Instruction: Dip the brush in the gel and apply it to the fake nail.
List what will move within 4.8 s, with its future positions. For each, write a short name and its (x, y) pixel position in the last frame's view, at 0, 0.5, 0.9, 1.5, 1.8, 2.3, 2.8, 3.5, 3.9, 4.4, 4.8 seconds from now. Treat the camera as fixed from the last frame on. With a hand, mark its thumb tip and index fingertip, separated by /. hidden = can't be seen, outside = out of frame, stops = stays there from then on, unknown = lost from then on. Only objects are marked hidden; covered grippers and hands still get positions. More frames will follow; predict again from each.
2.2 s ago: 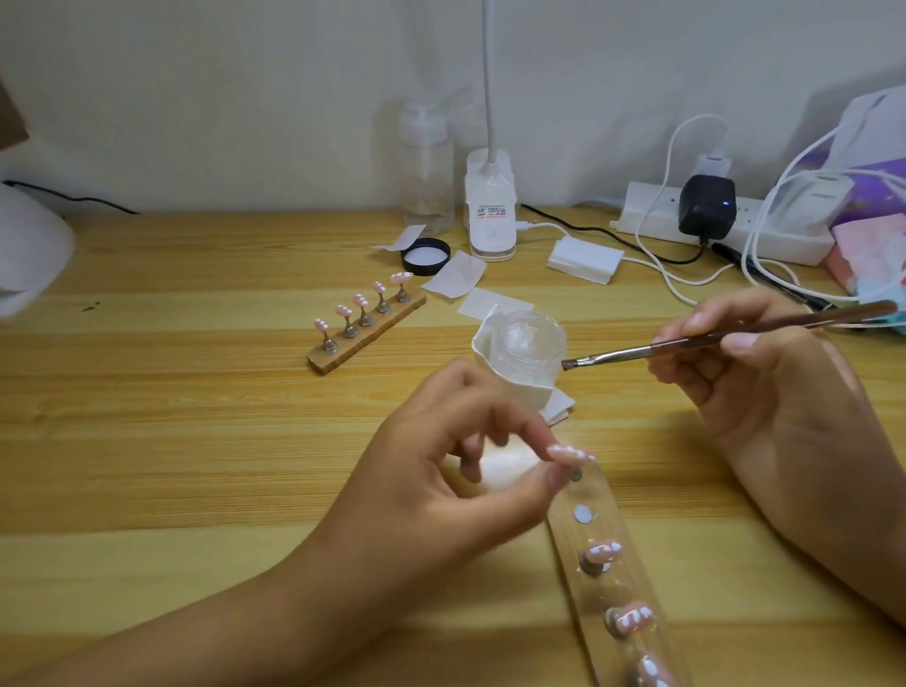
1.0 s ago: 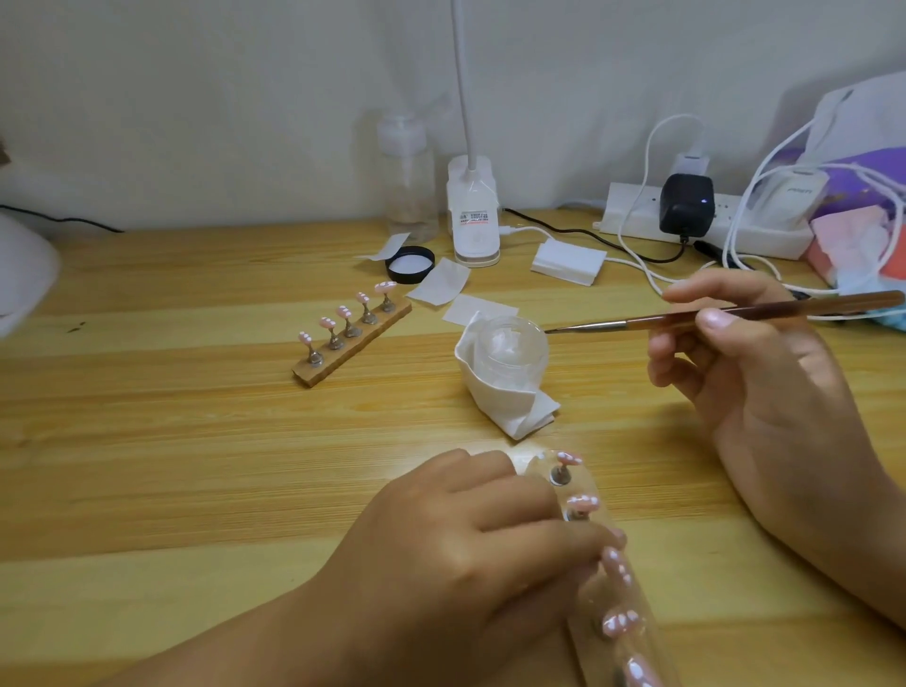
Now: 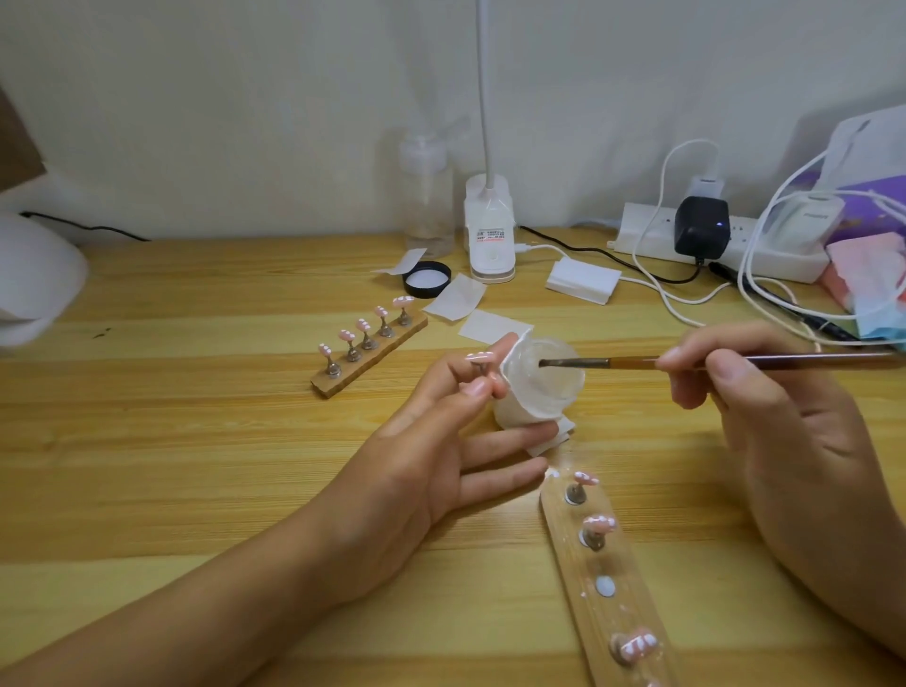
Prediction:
brown-handled nail brush: (725, 363) (719, 406) (703, 408) (698, 395) (686, 395) (685, 395) (769, 372) (713, 332) (726, 322) (712, 343) (697, 360)
clear gel jar wrapped in tissue: (539, 380) (557, 391) (563, 395) (564, 396) (561, 393) (560, 392) (536, 378) (535, 377) (525, 377) stops
pink fake nail on metal stand: (481, 363) (496, 378) (498, 380) (499, 381) (496, 379) (496, 377) (463, 348) (468, 349) (460, 344) (543, 432) (546, 434)
left hand: (504, 387)/(505, 399) (502, 402)/(514, 420) (507, 403)/(519, 424) (508, 402)/(526, 422) (502, 405)/(512, 424) (507, 403)/(523, 421) (487, 377)/(496, 388) (486, 380)/(497, 387) (482, 368)/(486, 371) (547, 461)/(547, 443) (549, 466)/(548, 449)
right hand: (716, 358)/(676, 367) (687, 384)/(641, 402) (676, 387)/(628, 410) (670, 387)/(628, 407) (662, 395)/(619, 401) (651, 407)/(622, 405) (738, 345)/(718, 377) (720, 336)/(703, 323) (729, 324)/(726, 313) (726, 341)/(709, 333) (710, 362)/(696, 354)

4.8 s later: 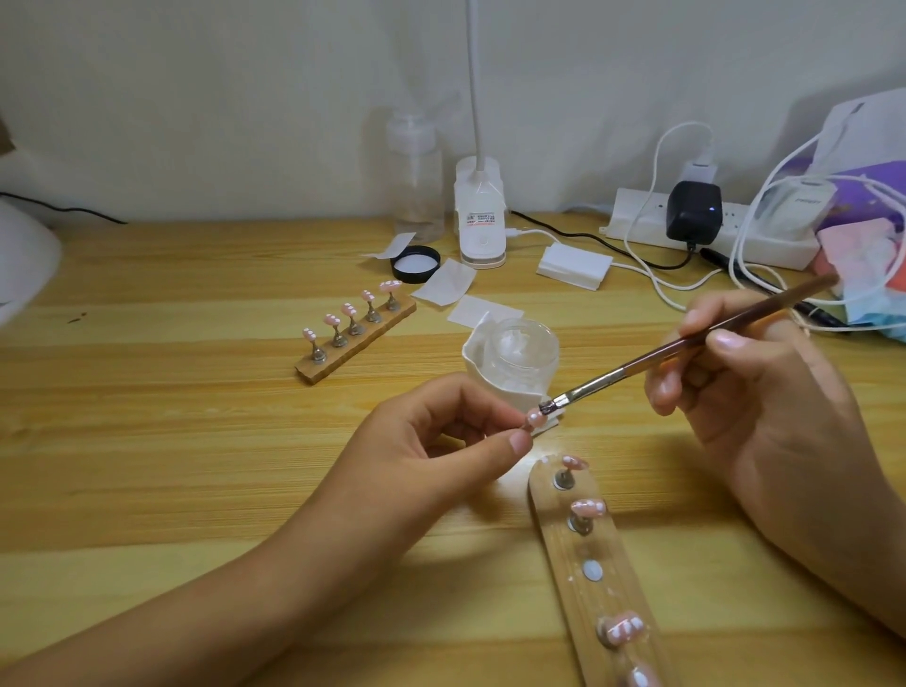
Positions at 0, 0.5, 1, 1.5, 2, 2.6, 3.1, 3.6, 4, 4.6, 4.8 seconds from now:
brown-handled nail brush: (688, 343) (706, 337) (695, 338) (686, 346) (667, 359) (660, 358) (675, 343) (682, 348) (677, 346) (671, 349) (690, 342)
pink fake nail on metal stand: (534, 418) (520, 408) (520, 411) (536, 427) (532, 447) (535, 451) (543, 439) (541, 431) (541, 427) (533, 426) (531, 424)
left hand: (537, 450)/(536, 433) (527, 443)/(535, 434) (527, 443)/(536, 432) (534, 445)/(541, 436) (524, 453)/(535, 456) (524, 455)/(534, 460) (540, 452)/(541, 448) (538, 455)/(550, 437) (531, 457)/(537, 451) (532, 454)/(541, 446) (532, 454)/(545, 440)
right hand: (700, 345)/(687, 336) (710, 340)/(702, 330) (703, 343)/(681, 326) (690, 324)/(689, 336) (694, 337)/(673, 337) (671, 329)/(672, 341) (675, 309)/(679, 326) (690, 326)/(688, 344) (679, 321)/(676, 332) (674, 329)/(662, 335) (694, 333)/(679, 332)

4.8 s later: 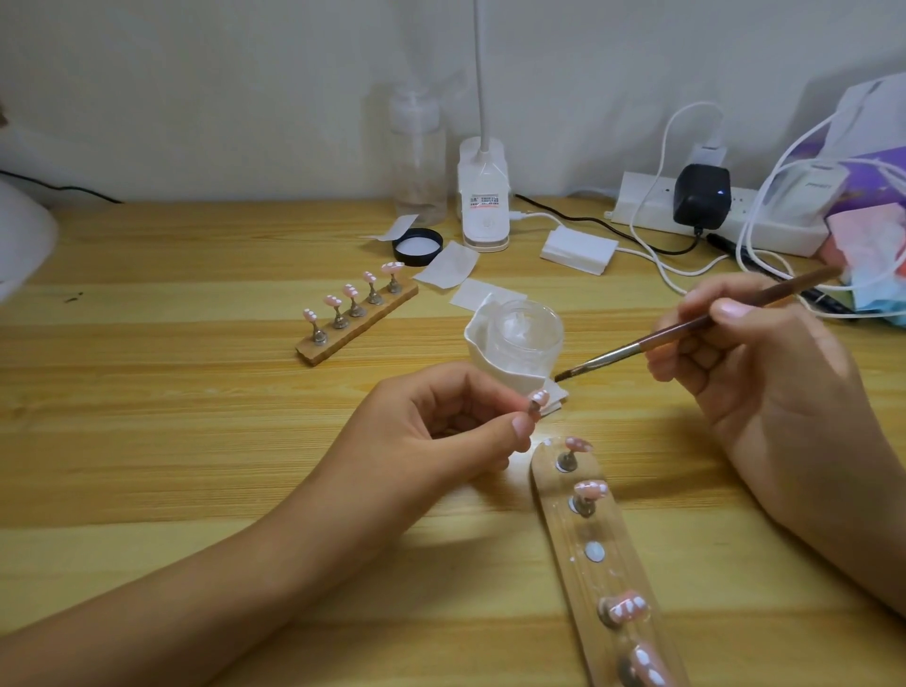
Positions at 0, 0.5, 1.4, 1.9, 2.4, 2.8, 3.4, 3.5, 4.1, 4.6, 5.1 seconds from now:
brown-handled nail brush: (698, 323) (684, 347) (693, 327) (702, 314) (725, 297) (717, 311) (696, 344) (701, 337) (700, 350) (761, 319) (717, 292)
clear gel jar wrapped in tissue: (517, 341) (517, 341) (517, 341) (517, 341) (517, 341) (517, 341) (552, 344) (554, 344) (554, 351) (533, 335) (524, 333)
pink fake nail on metal stand: (537, 402) (535, 408) (633, 549) (608, 543) stops
pink fake nail on metal stand: (623, 609) (623, 609) (623, 609) (631, 610) (577, 471) (459, 307) (497, 329) (496, 330) (495, 334) (466, 303) (457, 301)
left hand: (536, 435)/(550, 420) (532, 434)/(543, 422) (625, 557)/(618, 547) (635, 602)/(628, 606) (569, 510)/(602, 509) (485, 330)/(489, 333) (504, 364)/(517, 367) (513, 367)/(515, 368) (508, 372)/(511, 371) (475, 336)/(493, 342) (469, 331)/(479, 339)
right hand: (702, 315)/(688, 312) (696, 347)/(683, 333) (706, 329)/(693, 314) (707, 306)/(688, 301) (717, 300)/(697, 292) (705, 322)/(667, 304) (664, 342)/(623, 343) (675, 333)/(630, 342) (670, 344)/(627, 367) (767, 320)/(721, 343) (723, 290)/(698, 284)

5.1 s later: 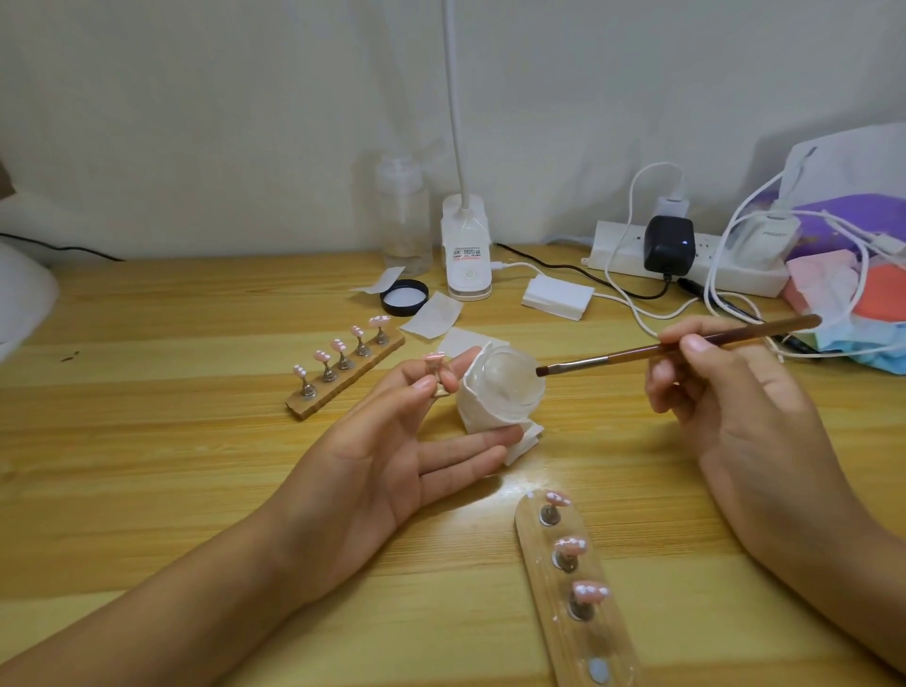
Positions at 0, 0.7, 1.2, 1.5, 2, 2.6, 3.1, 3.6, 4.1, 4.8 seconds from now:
brown-handled nail brush: (678, 346) (675, 360) (648, 388) (644, 396) (663, 383) (680, 376) (651, 386) (633, 393) (636, 398) (668, 362)
pink fake nail on metal stand: (436, 363) (482, 414) (519, 464) (517, 468) (518, 470) (522, 474) (524, 466) (525, 477) (525, 479) (500, 439)
left hand: (448, 390)/(458, 395) (486, 455)/(489, 439) (515, 487)/(522, 474) (517, 491)/(519, 480) (511, 492)/(513, 483) (515, 495)/(516, 488) (528, 492)/(526, 479) (521, 497)/(528, 492) (522, 507)/(524, 493) (493, 462)/(494, 452)
right hand: (685, 343)/(659, 339) (695, 336)/(673, 350) (657, 373)/(650, 382) (649, 383)/(640, 394) (667, 368)/(655, 373) (675, 369)/(641, 365) (654, 381)/(646, 360) (637, 392)/(637, 375) (634, 398)/(648, 377) (665, 372)/(667, 351)

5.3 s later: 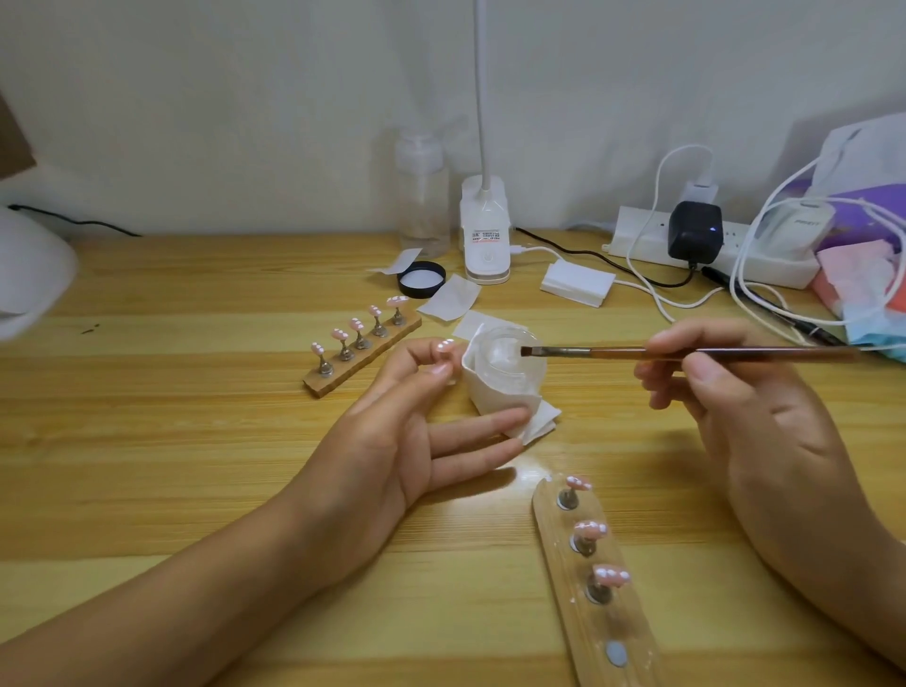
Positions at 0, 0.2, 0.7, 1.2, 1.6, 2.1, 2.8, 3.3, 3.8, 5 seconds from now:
brown-handled nail brush: (701, 354) (672, 357) (679, 391) (664, 396) (727, 349) (711, 351) (738, 331) (695, 356) (685, 369) (677, 365)
clear gel jar wrapped in tissue: (505, 370) (507, 368) (537, 385) (537, 386) (515, 371) (510, 371) stops
pink fake nail on metal stand: (444, 350) (467, 356) (501, 404) (503, 412) (465, 363) (459, 359) (464, 366) (534, 421) stops
left hand: (461, 373)/(464, 367) (479, 386)/(485, 379) (508, 425)/(511, 420) (494, 428)/(516, 429) (474, 390)/(482, 397) (470, 385)/(478, 391) (471, 387)/(470, 378) (526, 444)/(540, 429) (532, 453)/(550, 442) (529, 440)/(553, 435)
right hand: (696, 360)/(654, 346) (682, 361)/(631, 352) (661, 396)/(629, 394) (643, 401)/(603, 404) (731, 346)/(698, 353) (717, 363)/(665, 341) (737, 343)/(716, 332) (700, 353)/(689, 352) (691, 369)/(672, 370) (689, 348)/(679, 360)

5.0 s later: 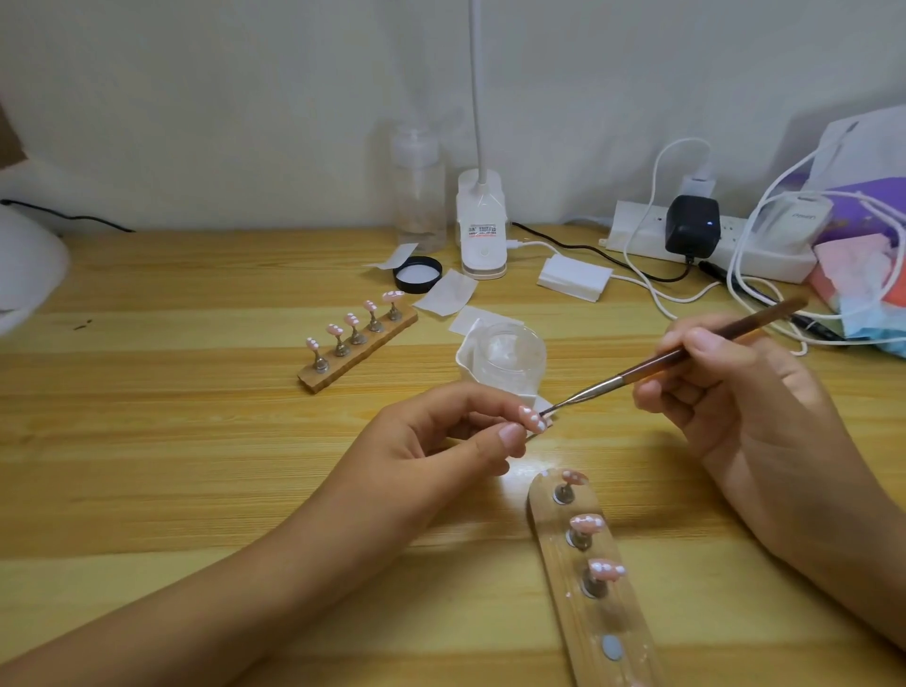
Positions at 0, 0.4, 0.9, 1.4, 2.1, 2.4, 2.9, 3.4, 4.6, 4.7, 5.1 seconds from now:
brown-handled nail brush: (674, 358) (674, 387) (680, 368) (685, 364) (695, 358) (670, 367) (673, 372) (684, 380) (684, 375) (679, 374) (692, 350)
pink fake nail on metal stand: (532, 421) (534, 419) (525, 415) (530, 426) (535, 431) (541, 438) (538, 442) (539, 443) (526, 433) (526, 433) (532, 475)
left hand: (525, 434)/(549, 429) (525, 438)/(549, 431) (536, 450)/(535, 439) (529, 450)/(531, 441) (526, 454)/(532, 448) (531, 460)/(537, 452) (536, 470)/(529, 456) (532, 466)/(529, 458) (531, 467)/(529, 465) (531, 462)/(529, 460) (551, 489)/(536, 473)
right hand: (686, 341)/(676, 353) (679, 360)/(670, 378) (692, 364)/(667, 372) (693, 360)/(669, 367) (700, 337)/(685, 346) (707, 335)/(665, 360) (707, 342)/(658, 363) (688, 370)/(669, 382) (689, 372)/(663, 369) (685, 367)/(660, 368) (699, 347)/(674, 340)

